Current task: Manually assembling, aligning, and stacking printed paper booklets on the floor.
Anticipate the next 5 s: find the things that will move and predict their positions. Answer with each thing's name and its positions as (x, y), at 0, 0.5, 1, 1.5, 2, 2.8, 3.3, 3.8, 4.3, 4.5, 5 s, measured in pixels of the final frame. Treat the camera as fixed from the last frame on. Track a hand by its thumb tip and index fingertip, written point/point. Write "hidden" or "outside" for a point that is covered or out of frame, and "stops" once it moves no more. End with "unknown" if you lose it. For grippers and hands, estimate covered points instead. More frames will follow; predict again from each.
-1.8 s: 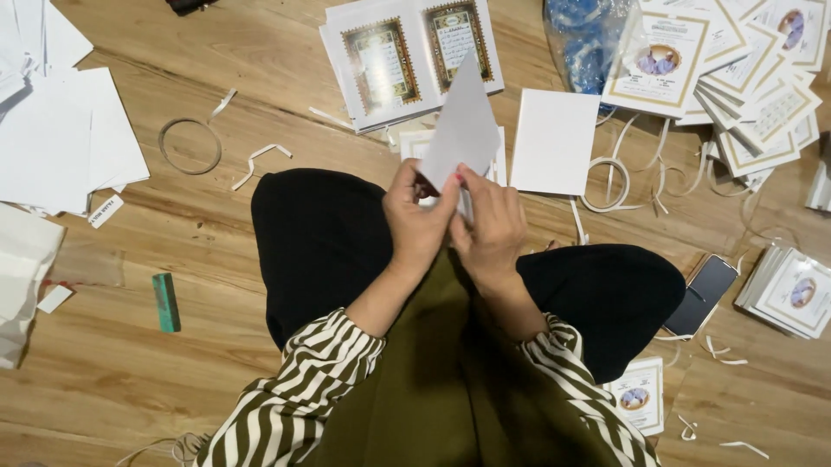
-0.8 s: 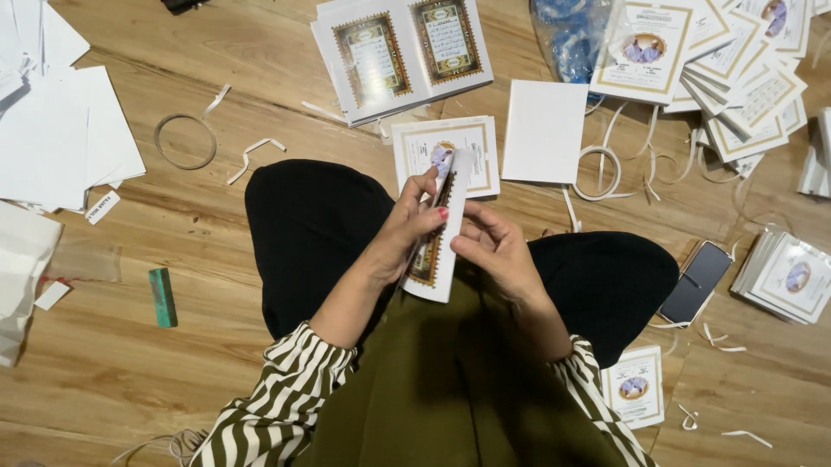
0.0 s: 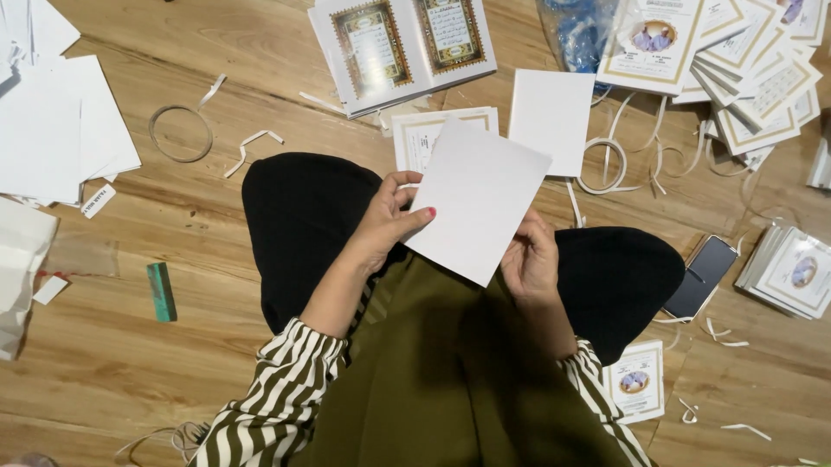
white booklet with ornate printed pages: (475, 201) (458, 210) (450, 179) stops
left hand: (432, 212)/(419, 179) (428, 198)/(424, 182) (397, 168)/(395, 168) (402, 160)/(398, 166) (402, 164)/(399, 169) (399, 164)/(397, 170) stops
right hand: (517, 230)/(510, 206) (503, 199)/(502, 191) (499, 162)/(502, 159) (503, 157)/(509, 159) (502, 160)/(507, 162) stops

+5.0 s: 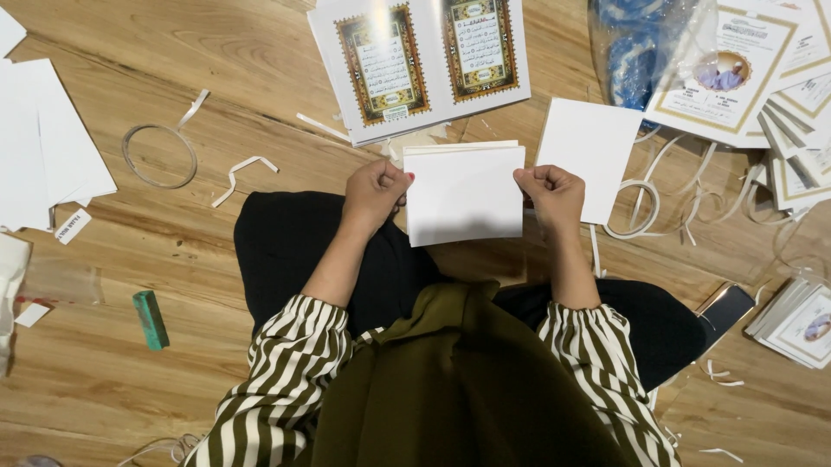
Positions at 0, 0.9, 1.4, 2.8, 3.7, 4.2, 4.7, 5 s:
left hand: (405, 180)/(406, 184) (409, 178)/(407, 185) (408, 180)/(406, 185) (411, 176)/(406, 183) (410, 174)/(403, 178) (409, 178)/(400, 181) (443, 201)/(439, 157) (453, 209)/(454, 163)
right hand: (521, 173)/(525, 177) (520, 173)/(526, 180) (519, 175)/(526, 180) (517, 173)/(524, 178) (520, 174)/(526, 179) (520, 176)/(526, 181) (500, 191)/(518, 162) (470, 203)/(464, 159)

